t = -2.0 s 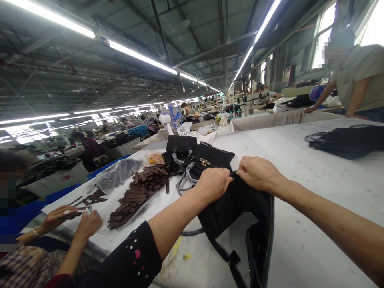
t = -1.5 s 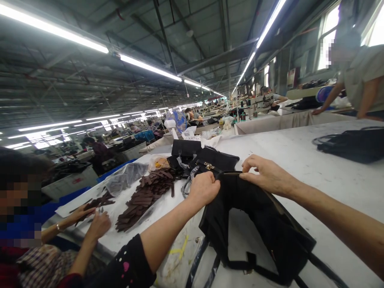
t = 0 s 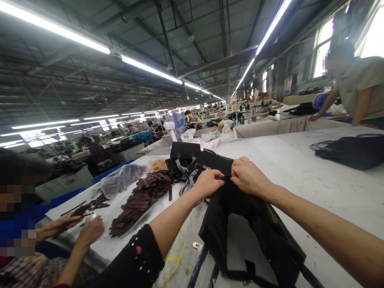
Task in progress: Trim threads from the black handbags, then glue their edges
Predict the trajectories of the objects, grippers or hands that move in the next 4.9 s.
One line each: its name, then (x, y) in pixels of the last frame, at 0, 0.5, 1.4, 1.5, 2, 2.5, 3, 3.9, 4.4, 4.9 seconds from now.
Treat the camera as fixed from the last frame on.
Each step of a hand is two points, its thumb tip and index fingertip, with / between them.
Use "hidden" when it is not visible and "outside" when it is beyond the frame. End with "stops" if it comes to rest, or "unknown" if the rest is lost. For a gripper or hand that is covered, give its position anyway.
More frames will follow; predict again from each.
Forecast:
black handbag with gold hardware: (249, 220) (237, 215) (237, 216) (236, 214) (236, 215) (237, 214) (236, 214) (257, 220) (261, 224) (260, 223)
left hand: (224, 182)/(226, 181) (202, 185)/(202, 189) (222, 183)/(219, 186) (218, 182)/(215, 186) (214, 178)/(211, 182) (214, 177)/(211, 180) (216, 177)/(212, 179) (216, 195)/(215, 184) (224, 187)/(223, 185) (226, 183)/(223, 185)
right hand: (233, 177)/(236, 182) (252, 173)/(251, 175) (255, 191)/(254, 186) (255, 189)/(254, 185) (254, 184)/(257, 186) (242, 181)/(243, 180) (237, 179)/(241, 183) (242, 183)/(246, 187) (240, 182)/(239, 184) (235, 182)/(235, 183)

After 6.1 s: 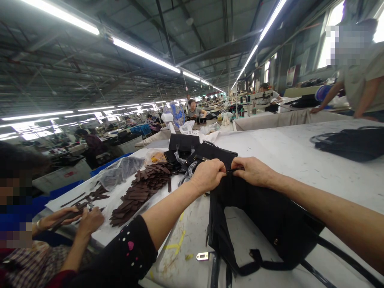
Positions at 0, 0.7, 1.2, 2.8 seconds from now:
black handbag with gold hardware: (259, 212) (262, 213) (260, 211) (283, 216)
left hand: (224, 173)/(223, 175) (224, 172)/(222, 173) (226, 177)/(223, 175) (277, 222)/(259, 192)
right hand: (236, 173)/(234, 173) (231, 173)/(231, 175) (230, 173)/(231, 177) (316, 238)/(295, 205)

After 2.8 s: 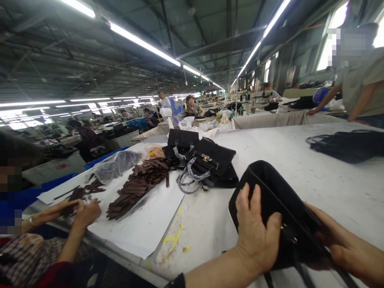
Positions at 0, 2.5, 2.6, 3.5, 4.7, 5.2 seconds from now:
black handbag with gold hardware: (276, 212) (339, 137) stops
blue plastic packet: hidden outside outside outside (310, 286) (305, 284)
right hand: (309, 232)/(290, 202) outside outside outside/(358, 280) outside outside/(324, 285)

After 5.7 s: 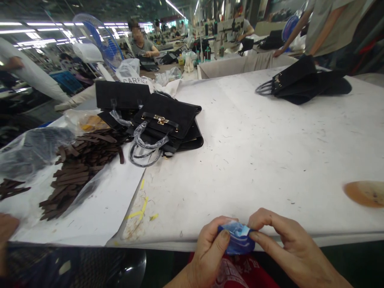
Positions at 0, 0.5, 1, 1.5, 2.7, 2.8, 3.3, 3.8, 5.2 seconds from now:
blue plastic packet: (237, 238) (239, 248) (243, 264) (244, 266) (250, 267) (251, 266) (249, 266) (247, 261) outside
left hand: (225, 233)/(232, 226) (229, 236)/(231, 237) (237, 243)/(238, 250) (242, 256)/(239, 257) (246, 265)/(248, 268) (250, 266)/(243, 260) (247, 272)/(242, 259) (238, 263)/(236, 266) (215, 274)/(217, 253)
right hand: (252, 230)/(255, 239) (248, 238)/(252, 247) (245, 248)/(250, 254) (248, 252)/(250, 260) (256, 261)/(258, 275) (257, 260)/(259, 268) (260, 258)/(264, 263) (260, 268)/(252, 236) outside/(283, 281)

